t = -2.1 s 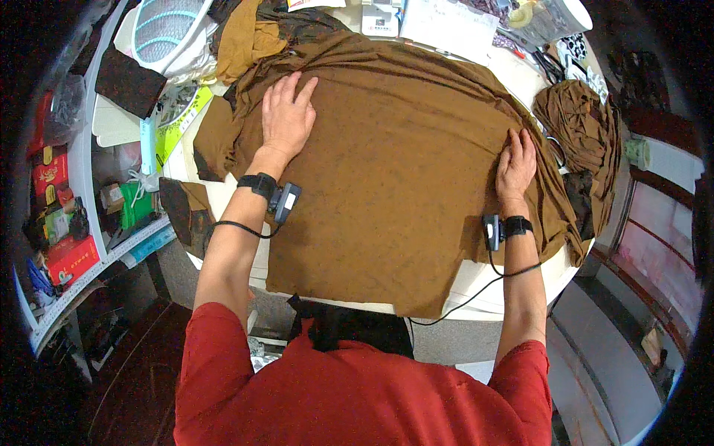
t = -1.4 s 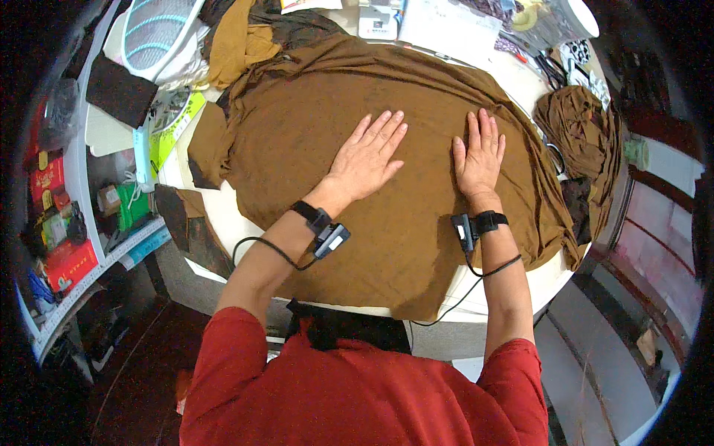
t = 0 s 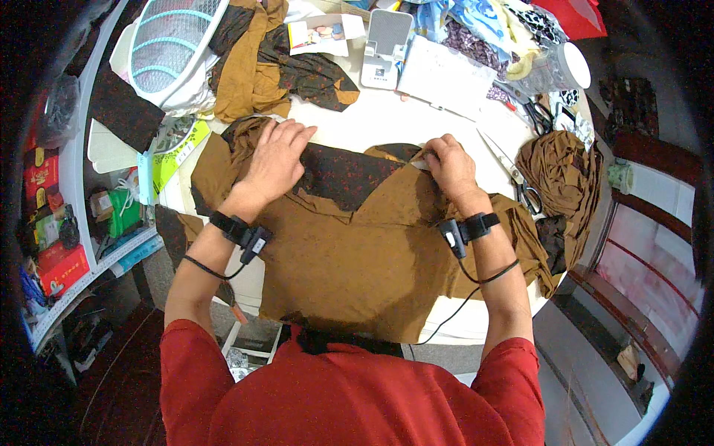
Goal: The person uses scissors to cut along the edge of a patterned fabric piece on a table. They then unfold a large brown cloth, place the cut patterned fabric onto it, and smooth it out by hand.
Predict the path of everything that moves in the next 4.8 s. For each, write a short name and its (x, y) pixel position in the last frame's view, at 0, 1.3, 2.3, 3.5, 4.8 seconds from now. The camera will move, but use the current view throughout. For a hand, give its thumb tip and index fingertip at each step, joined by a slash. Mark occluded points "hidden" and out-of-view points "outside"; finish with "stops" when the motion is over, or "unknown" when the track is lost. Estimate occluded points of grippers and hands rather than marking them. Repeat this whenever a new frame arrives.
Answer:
large brown cloth: (363, 245) (361, 240) (363, 222) (380, 208) (380, 208)
left hand: (297, 157)/(311, 130) (267, 134)/(262, 120) (262, 91)/(256, 87) (312, 209)/(314, 182) (292, 301)/(302, 286)
right hand: (436, 151)/(435, 139) (416, 144)/(420, 141) (490, 172)/(493, 170) (444, 257)/(445, 242) (397, 334)/(398, 319)

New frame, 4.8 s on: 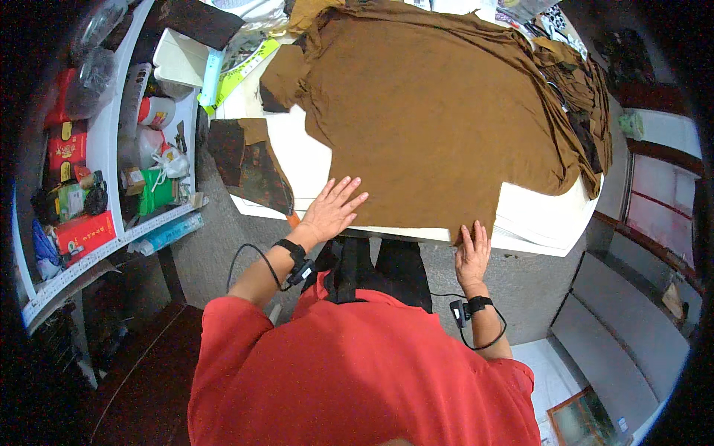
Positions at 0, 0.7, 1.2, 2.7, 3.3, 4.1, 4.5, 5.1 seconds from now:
dark patterned fabric piece: (250, 164) (250, 164) (255, 170) (475, 111) (437, 121) (427, 123) (423, 140) (423, 147)
left hand: (356, 216)/(367, 195) (252, 158)/(246, 145) (259, 140)/(259, 133) (295, 26)/(314, 6) (382, 186)/(382, 186) (375, 192)/(370, 189) (370, 207)/(363, 204) (373, 213)/(365, 216)
right hand: (466, 250)/(467, 228) (433, 247)/(431, 237) (412, 257)/(409, 251) (518, 130)/(506, 125) (503, 154)/(500, 153) (491, 181)/(492, 183) (483, 208)/(486, 208) (485, 213)/(487, 214)

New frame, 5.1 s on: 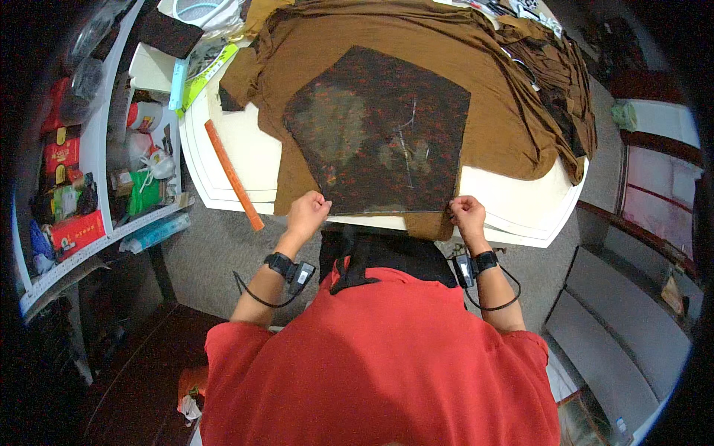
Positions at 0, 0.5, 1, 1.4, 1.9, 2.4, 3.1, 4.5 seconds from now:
left hand: (331, 203)/(323, 206) (297, 166)/(293, 165) (298, 128)/(291, 127) (291, 132)/(286, 129) (341, 167)/(336, 134) (359, 146)/(360, 115) (363, 121)/(365, 89) (433, 221)/(436, 215)
right hand: (453, 203)/(456, 203) (458, 201)/(462, 198) (447, 198)/(449, 191) (450, 198)/(452, 195) (452, 201)/(454, 200) (433, 172)/(435, 162) (447, 120)/(458, 101) (476, 141)/(475, 139)

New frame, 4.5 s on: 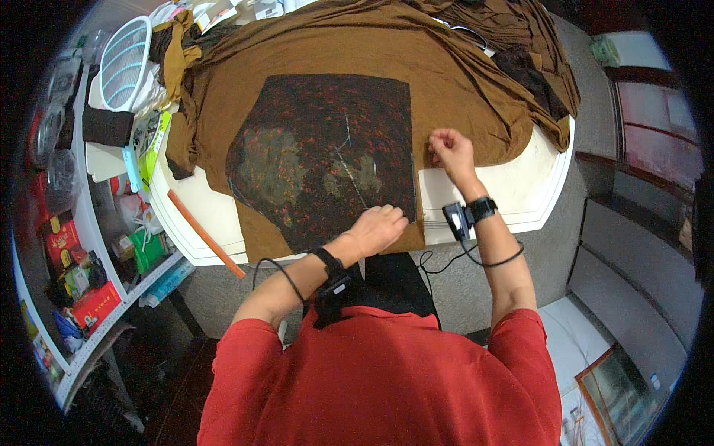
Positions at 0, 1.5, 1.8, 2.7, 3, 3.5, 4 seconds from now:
left hand: (402, 232)/(403, 225) (305, 212)/(311, 199) (298, 230)/(303, 210) (273, 141)/(252, 120) (320, 127)/(308, 96) (281, 104)/(267, 77) (265, 171)/(245, 145)
right hand: (431, 132)/(431, 129) (389, 154)/(383, 144) (388, 203)/(373, 191) (391, 104)/(400, 75) stops

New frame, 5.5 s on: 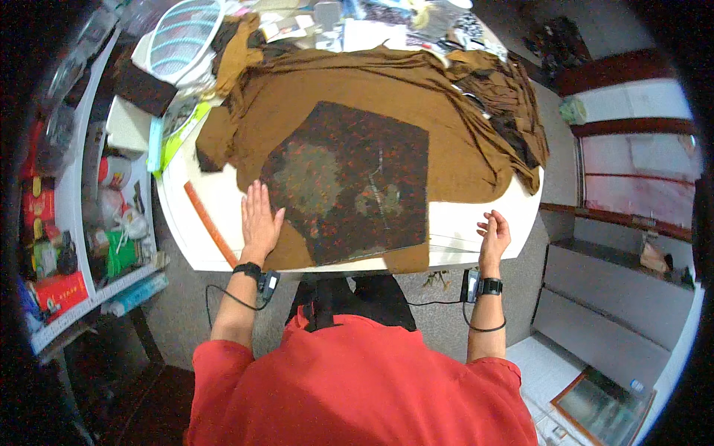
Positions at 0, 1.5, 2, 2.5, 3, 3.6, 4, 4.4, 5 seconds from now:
large brown cloth: (374, 95) (374, 95) (374, 95) (409, 103) (421, 106) (421, 108) (419, 108) stops
black-handled scissors: hidden (465, 97) (475, 104) (493, 211) (463, 243) (460, 242) (445, 245) (432, 251) (414, 257)
left hand: (280, 208)/(263, 185) (399, 263)/(398, 250) (389, 276)/(365, 275) (398, 272)/(396, 276) (415, 275)/(406, 271) (417, 277)/(412, 272) (420, 276)/(415, 272) stops
right hand: (492, 218)/(492, 211) (465, 108)/(463, 98) (476, 112)/(470, 92) (506, 223)/(502, 218) (490, 245)/(480, 240) (480, 244)/(475, 239) (467, 245)/(462, 241) (453, 249)/(447, 244) (438, 251)/(434, 246)

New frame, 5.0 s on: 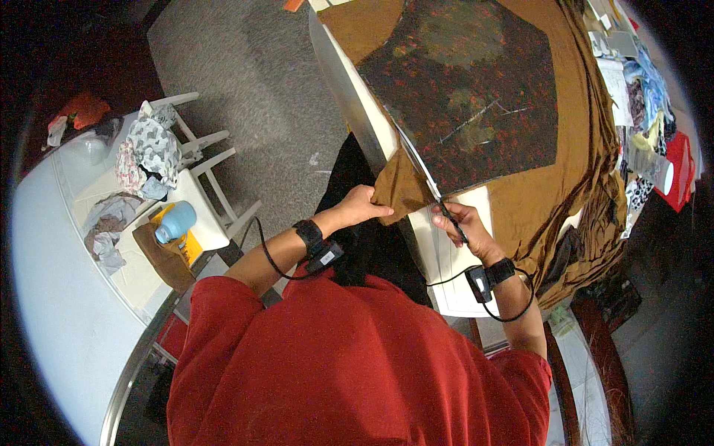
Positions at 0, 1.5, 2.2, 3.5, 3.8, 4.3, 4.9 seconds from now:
large brown cloth: (569, 145) (530, 191) stops
black-handled scissors: (433, 190) (416, 147) (502, 285) (381, 211) (384, 211) (398, 207) (411, 201)
small brown fabric scrap: (400, 187) (400, 193) (474, 263) (479, 286) stops
left hand: (391, 213)/(386, 205) (387, 221)/(375, 212) (464, 299)/(460, 284) (447, 149)/(476, 157) (447, 151)/(476, 158) unknown
right hand: (438, 219)/(435, 212) (420, 175)/(422, 175) (483, 305)/(481, 296) (350, 216)/(356, 214) (350, 216)/(351, 215) (368, 209)/(371, 208) (382, 204)/(380, 203)

